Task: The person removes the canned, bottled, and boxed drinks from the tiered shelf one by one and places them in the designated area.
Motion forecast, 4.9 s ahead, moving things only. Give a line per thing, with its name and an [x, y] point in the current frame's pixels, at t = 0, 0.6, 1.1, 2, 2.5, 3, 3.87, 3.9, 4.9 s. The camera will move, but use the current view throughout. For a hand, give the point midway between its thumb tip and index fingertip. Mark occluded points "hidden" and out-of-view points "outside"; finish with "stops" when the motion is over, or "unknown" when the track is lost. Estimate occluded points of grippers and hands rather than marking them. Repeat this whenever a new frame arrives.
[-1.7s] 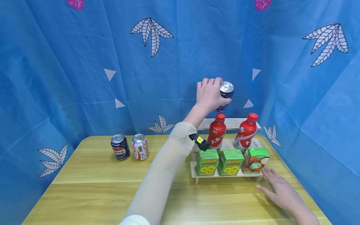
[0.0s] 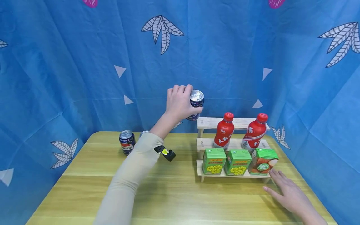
dark blue Pepsi can: [196, 104] [185, 113] [175, 122] [172, 136] [172, 142] [172, 144] stops
left hand: [199, 98] [188, 108] [179, 117] [176, 130] [176, 136] [175, 139] [174, 138] [174, 138] [183, 126]

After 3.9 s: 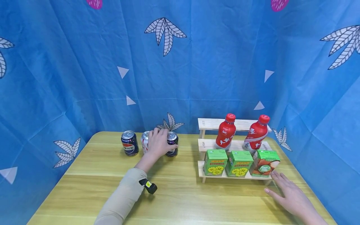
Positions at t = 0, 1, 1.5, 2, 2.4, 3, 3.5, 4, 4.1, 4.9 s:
red bottle with red cap: [226, 133] [226, 133] [226, 133] [226, 133] [226, 133] [226, 133] [227, 132] [226, 132] [226, 133] [214, 129]
left hand: [175, 139] [185, 127] [194, 126] [204, 129] [215, 130] [225, 129] [228, 130] [227, 130] [227, 129] [216, 126]

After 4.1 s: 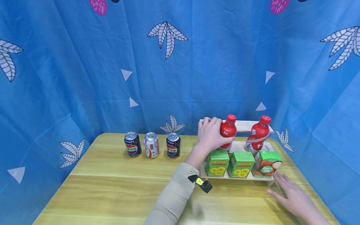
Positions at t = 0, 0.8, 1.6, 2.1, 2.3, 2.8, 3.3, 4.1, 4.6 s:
red bottle with red cap: [227, 133] [216, 130] [205, 129] [197, 132] [193, 133] [181, 136] [167, 140] [146, 145] [140, 149]
left hand: [229, 130] [217, 127] [206, 125] [199, 127] [195, 129] [183, 131] [168, 136] [148, 141] [141, 145]

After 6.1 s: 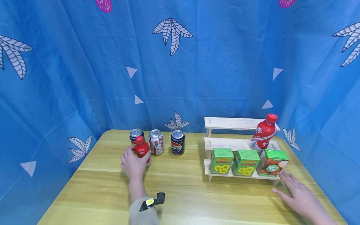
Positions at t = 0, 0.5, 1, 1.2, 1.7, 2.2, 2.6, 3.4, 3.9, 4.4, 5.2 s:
left hand: [144, 148] [142, 144] [147, 135] [153, 133] [172, 130] [198, 130] [213, 128] [242, 123] [255, 125] [264, 128] [267, 131]

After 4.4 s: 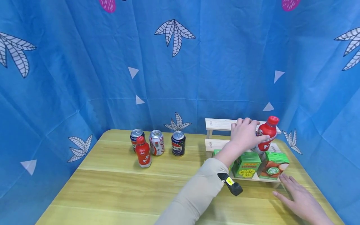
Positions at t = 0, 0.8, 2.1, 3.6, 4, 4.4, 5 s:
red bottle with red cap: [267, 134] [267, 134] [260, 132] [230, 125] [220, 127] [210, 130] [198, 133]
left hand: [265, 130] [269, 133] [263, 130] [233, 122] [224, 124] [213, 125] [201, 128]

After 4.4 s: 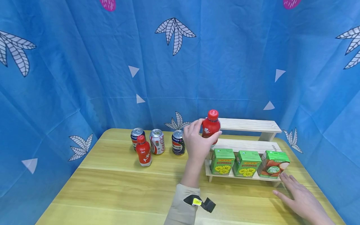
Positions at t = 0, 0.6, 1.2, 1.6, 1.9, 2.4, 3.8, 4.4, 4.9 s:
red bottle with red cap: [210, 129] [199, 132] [186, 134] [179, 137] [175, 140] [172, 144] [167, 150] [167, 151] [167, 147]
left hand: [214, 124] [201, 127] [189, 130] [181, 133] [178, 137] [174, 140] [170, 147] [169, 146] [169, 139]

